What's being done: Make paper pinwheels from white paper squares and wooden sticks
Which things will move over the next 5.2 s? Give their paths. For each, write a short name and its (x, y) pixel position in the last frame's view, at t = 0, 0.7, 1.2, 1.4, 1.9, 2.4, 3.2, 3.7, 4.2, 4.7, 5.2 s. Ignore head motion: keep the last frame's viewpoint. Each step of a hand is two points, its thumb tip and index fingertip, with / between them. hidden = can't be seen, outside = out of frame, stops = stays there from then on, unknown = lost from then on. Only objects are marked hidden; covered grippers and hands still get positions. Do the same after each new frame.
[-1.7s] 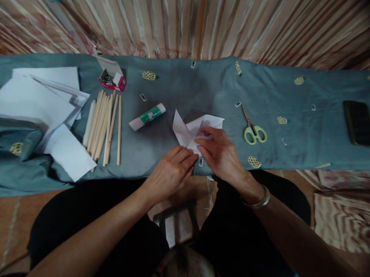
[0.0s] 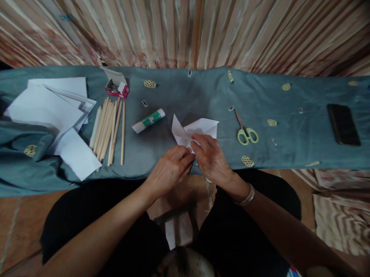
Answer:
white paper pinwheel: (193, 140) (194, 139) (197, 140) (198, 143) (199, 143) (201, 142) stops
left hand: (191, 163)/(195, 158) (190, 163)/(195, 158) (179, 151)/(187, 148) (178, 151)/(186, 147) (181, 149)/(185, 146) (185, 148)/(187, 144) (199, 165)/(200, 160) (200, 164)/(200, 161) (198, 161)/(200, 160) (190, 158)/(194, 158) (190, 160)/(194, 159)
right hand: (196, 149)/(189, 147) (211, 127)/(207, 114) (220, 137)/(216, 134) (221, 147)/(221, 149) (220, 147)/(224, 153) (224, 144)/(228, 150) (226, 141)/(218, 131) (213, 149)/(198, 141) (221, 146)/(206, 137) (218, 167)/(213, 154) (220, 155)/(217, 156)

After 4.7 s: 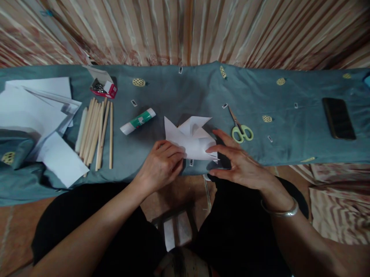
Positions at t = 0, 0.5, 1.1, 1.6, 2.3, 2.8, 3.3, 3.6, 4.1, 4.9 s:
left hand: (182, 160)/(186, 159) (182, 161)/(186, 160) (181, 161)/(184, 161) (188, 165)/(191, 161) (187, 164)/(193, 154) (188, 164)/(194, 156) stops
right hand: (212, 167)/(206, 155) (213, 156)/(210, 157) (210, 165)/(207, 154) (207, 148)/(203, 150) (193, 142)/(192, 144) (193, 141)/(191, 143) (191, 141)/(191, 141) (191, 142)/(191, 142) (192, 143)/(191, 143) (196, 146)/(187, 147)

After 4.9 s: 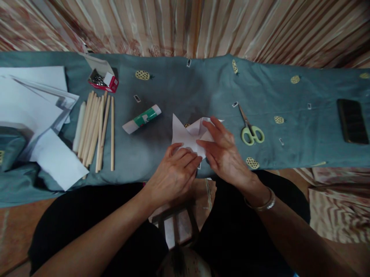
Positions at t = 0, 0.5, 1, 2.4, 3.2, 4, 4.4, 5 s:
left hand: (198, 168)/(203, 161) (161, 147)/(173, 143) (185, 140)/(185, 142) (189, 138)/(190, 139) (189, 138)/(190, 140) (189, 139)/(190, 141) (189, 139)/(191, 141) (187, 135)/(187, 129)
right hand: (205, 148)/(194, 148) (207, 150)/(191, 145) (207, 150)/(193, 145) (204, 151)/(197, 146) (203, 146)/(198, 138) (203, 147)/(197, 142) (204, 146)/(196, 145) (205, 150)/(194, 145)

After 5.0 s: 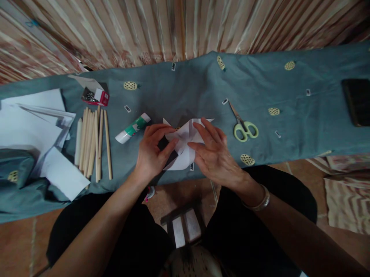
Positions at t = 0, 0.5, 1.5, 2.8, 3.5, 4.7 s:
white paper pinwheel: (186, 143) (185, 144) (184, 140) (156, 135) (156, 125) (169, 133)
left hand: (176, 140)/(176, 133) (163, 146)/(163, 143) (158, 135)/(180, 139) (160, 138)/(162, 132) (156, 129)/(154, 128) (169, 137)/(168, 135)
right hand: (197, 152)/(186, 148) (198, 156)/(186, 149) (196, 148)/(182, 144) (167, 164)/(153, 138) (190, 134)/(194, 106) (166, 138)/(174, 136)

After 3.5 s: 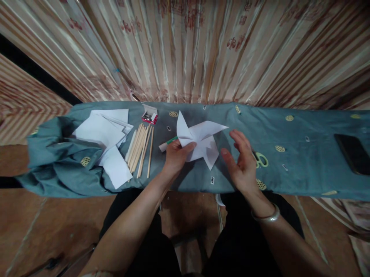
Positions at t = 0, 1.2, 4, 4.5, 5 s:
white paper pinwheel: (198, 142) (205, 148) (124, 110) (129, 111) (128, 109)
left hand: (197, 144)/(195, 143) (203, 151)/(202, 150) (125, 112)/(126, 114) (128, 113)/(130, 114) (129, 112)/(127, 111)
right hand: (222, 150)/(226, 134) (205, 150)/(209, 151) unknown

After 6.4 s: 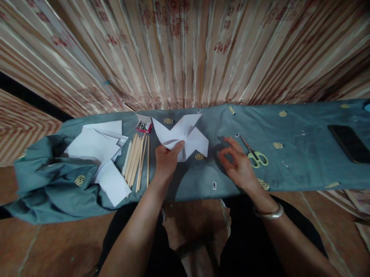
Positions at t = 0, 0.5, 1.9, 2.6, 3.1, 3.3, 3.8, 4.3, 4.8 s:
white paper pinwheel: (184, 139) (203, 151) (204, 155) (204, 157) (203, 158) stops
small metal thumbtack: (219, 153) (209, 158) (207, 158) (207, 160) (208, 161) (208, 161) (206, 162) (206, 160) (203, 161)
left hand: (185, 140)/(184, 141) (206, 154)/(203, 152) (208, 158)/(203, 155) (207, 161)/(205, 157) (210, 163)/(206, 160) (211, 164)/(206, 161) (208, 164)/(203, 163) (207, 163)/(201, 159) (205, 163)/(199, 155)
right hand: (218, 157)/(217, 158) (210, 161)/(210, 163) (210, 160)/(209, 160) (208, 161)/(209, 163) (208, 162)/(209, 163) (208, 162)/(209, 165) (207, 163)/(207, 165) (209, 161)/(208, 158) (217, 151)/(211, 162)

